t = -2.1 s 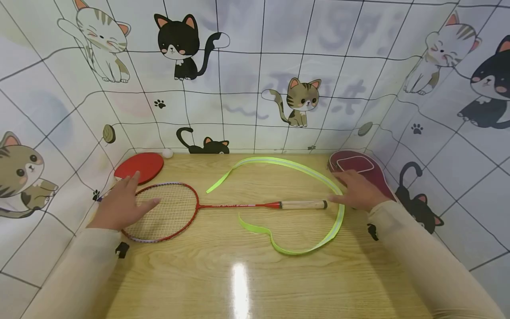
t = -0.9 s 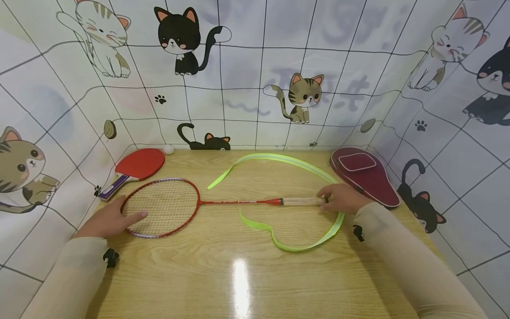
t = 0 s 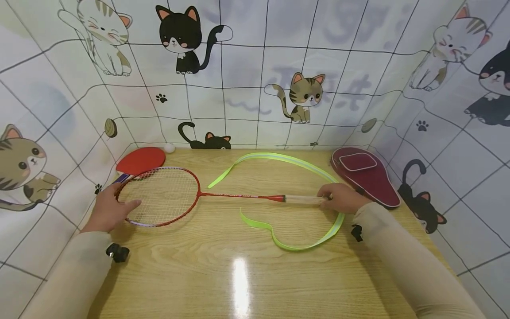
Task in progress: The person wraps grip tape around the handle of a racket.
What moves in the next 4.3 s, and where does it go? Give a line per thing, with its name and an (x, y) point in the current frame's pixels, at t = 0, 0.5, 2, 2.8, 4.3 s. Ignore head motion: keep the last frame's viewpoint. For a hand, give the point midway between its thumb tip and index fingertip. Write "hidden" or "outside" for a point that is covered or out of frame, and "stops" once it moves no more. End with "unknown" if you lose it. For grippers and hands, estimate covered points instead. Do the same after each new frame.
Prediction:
red badminton racket: (224, 195) (221, 190) (222, 176) (217, 173) (211, 166)
left hand: (134, 191) (122, 180) (129, 174) (122, 163) (215, 172)
right hand: (322, 202) (320, 201) (310, 201) (295, 203) (285, 204)

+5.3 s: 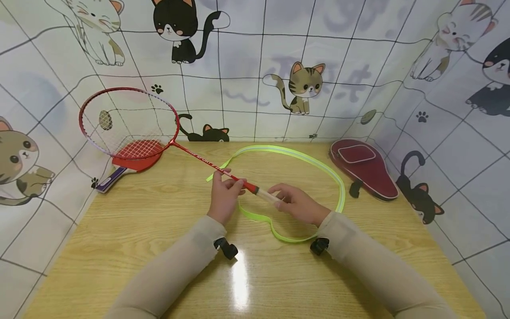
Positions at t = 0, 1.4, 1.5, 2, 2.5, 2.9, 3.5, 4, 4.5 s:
right hand: (274, 198) (260, 197) (255, 203) (245, 218) (254, 208) (266, 191) (272, 173) (253, 181) (251, 185)

